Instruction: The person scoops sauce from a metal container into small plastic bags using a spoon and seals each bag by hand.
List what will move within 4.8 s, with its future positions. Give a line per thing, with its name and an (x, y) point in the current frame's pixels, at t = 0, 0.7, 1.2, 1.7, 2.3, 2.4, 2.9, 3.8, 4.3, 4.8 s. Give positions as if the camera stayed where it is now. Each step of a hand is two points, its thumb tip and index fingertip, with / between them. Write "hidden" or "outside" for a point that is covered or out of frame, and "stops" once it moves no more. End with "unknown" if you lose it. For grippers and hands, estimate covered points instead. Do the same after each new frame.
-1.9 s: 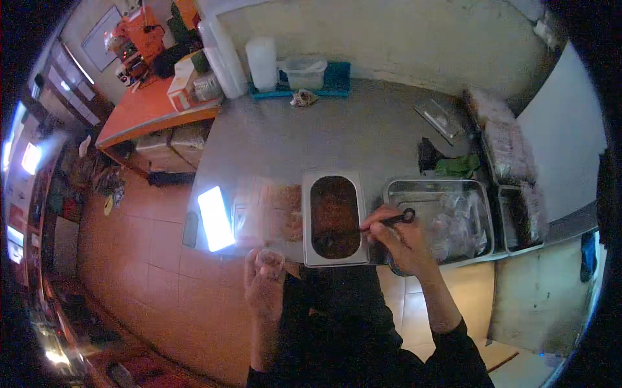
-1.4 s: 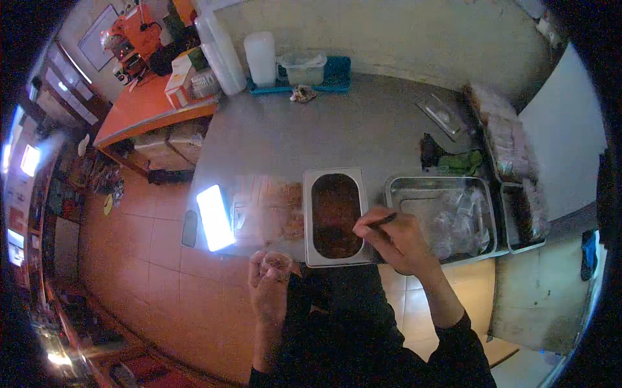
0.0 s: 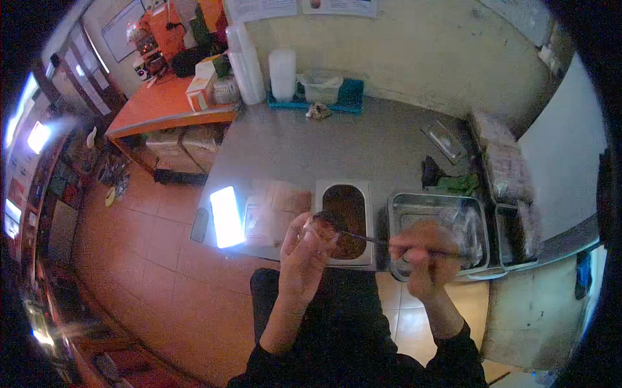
black long-handled spoon: (377, 242) (388, 262) (390, 255) (368, 220) (370, 245) (370, 249) (371, 269) stops
small clear plastic bag: (320, 236) (326, 236) (329, 230) (306, 242) (308, 251) (308, 252) (305, 254) (262, 274) (281, 271) (300, 276)
left hand: (307, 235)/(309, 216) (319, 233)/(316, 206) (320, 232)/(318, 209) (289, 236)/(296, 222) (298, 254)/(292, 243) (296, 253)/(286, 244) (289, 265)/(295, 256) (245, 263)/(247, 264) (281, 275)/(285, 269) (303, 288)/(301, 286)
right hand: (413, 253)/(397, 242) (385, 307)/(393, 287) (409, 302)/(409, 270) (389, 223)/(392, 205) (331, 253)/(317, 251) (328, 250)/(315, 247) (314, 255)/(311, 248) (278, 274)/(278, 268) (282, 268)/(285, 263) (293, 254)/(300, 252)

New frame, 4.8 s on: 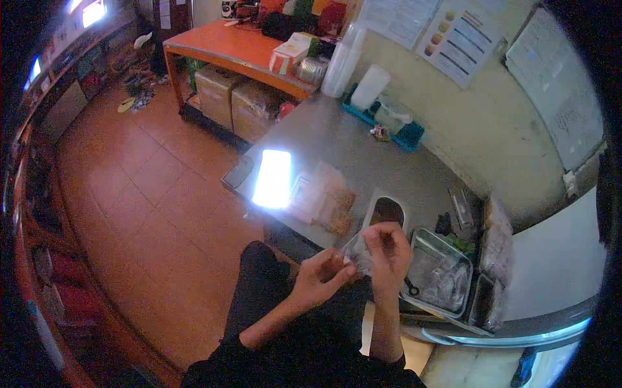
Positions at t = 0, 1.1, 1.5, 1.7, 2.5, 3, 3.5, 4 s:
small clear plastic bag: (358, 254) (356, 250) (352, 257) (352, 263) (327, 270) (351, 201) hidden hidden
small clear plastic bag: hidden hidden hidden hidden hidden hidden (463, 271) (459, 254)
left hand: (351, 267)/(345, 266) (348, 245)/(350, 249) (344, 245)/(343, 241) (347, 255)/(346, 254) (324, 261)/(318, 262) (354, 198)/(348, 191) (338, 181)/(339, 168) (397, 225)/(396, 197)
right hand: (369, 232)/(372, 233) (375, 249)/(376, 245) (369, 258)/(373, 259) (359, 261)/(363, 259) (343, 263)/(349, 259) (359, 320)/(363, 311) (452, 275)/(456, 271) (458, 259)/(459, 249)

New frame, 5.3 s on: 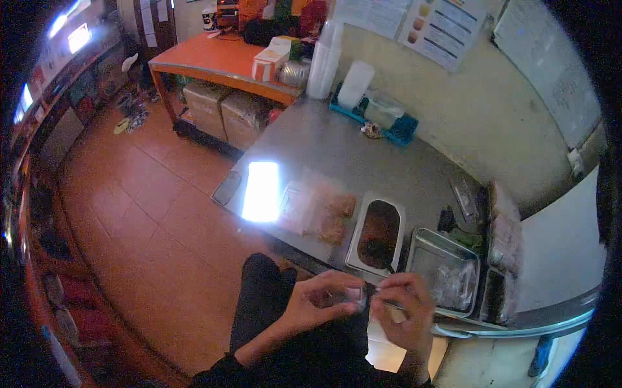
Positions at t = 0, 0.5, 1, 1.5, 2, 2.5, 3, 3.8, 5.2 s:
black long-handled spoon: (391, 272) (397, 259) (402, 247) (405, 250) (403, 262) (407, 251) (405, 247) (396, 260) (409, 252)
small clear plastic bag: (358, 298) (342, 274) (345, 275) (343, 275) (342, 274) (343, 275) (324, 262) (349, 270) (323, 247)
left hand: (353, 308)/(357, 282) (348, 282)/(347, 259) (348, 277)/(348, 258) (346, 279)/(348, 257) (347, 275)/(346, 253) (348, 279)/(347, 255) (324, 261)/(321, 243) (348, 270)/(346, 256) (319, 246)/(318, 230)
right hand: (374, 306)/(380, 292) (414, 266)/(420, 262) (405, 255)/(404, 245) (404, 249)/(406, 241) (419, 260)/(405, 257) (432, 245)/(426, 248) (436, 246)/(428, 248) (402, 261)/(398, 259) (442, 255)/(430, 255)

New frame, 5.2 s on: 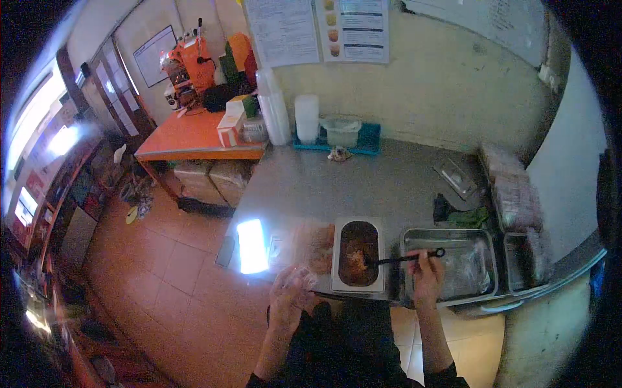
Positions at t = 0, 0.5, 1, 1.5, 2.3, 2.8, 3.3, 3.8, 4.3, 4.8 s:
black long-handled spoon: (394, 260) (392, 260) (402, 241) (406, 249) (272, 276) (257, 254) (265, 236) (283, 243) (354, 240) (369, 252)
small clear plastic bag: (303, 280) (312, 268) (335, 254) (351, 257) (347, 273) (337, 261) (333, 257) (328, 257) (338, 255) (317, 266)
left hand: (297, 281)/(296, 267) (304, 265)/(306, 254) (328, 248)/(331, 240) (352, 255)/(349, 243) (343, 276)/(345, 256) (336, 265)/(340, 245) (334, 259)/(336, 246) (325, 258)/(326, 244) (329, 257)/(334, 243) (307, 265)/(314, 257)
right hand: (425, 252)/(414, 256) (425, 253)/(416, 256) (441, 238)/(430, 241) (425, 234)/(415, 240) (277, 272)/(297, 259) (266, 248)/(290, 239) (263, 240)/(286, 225) (282, 248)/(287, 230) (390, 211)/(384, 213) (405, 230)/(404, 218)

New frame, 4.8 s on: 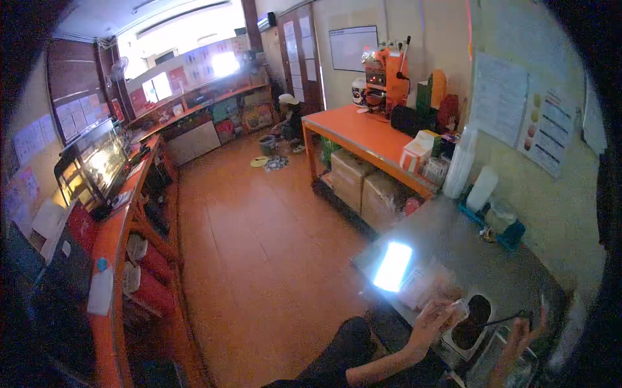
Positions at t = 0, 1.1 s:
black long-handled spoon: (499, 321) (493, 299)
small clear plastic bag: (454, 313) (439, 328)
left hand: (450, 309)/(454, 305) (431, 325)/(427, 318)
right hand: (521, 318)/(523, 310) (454, 331)/(444, 324)

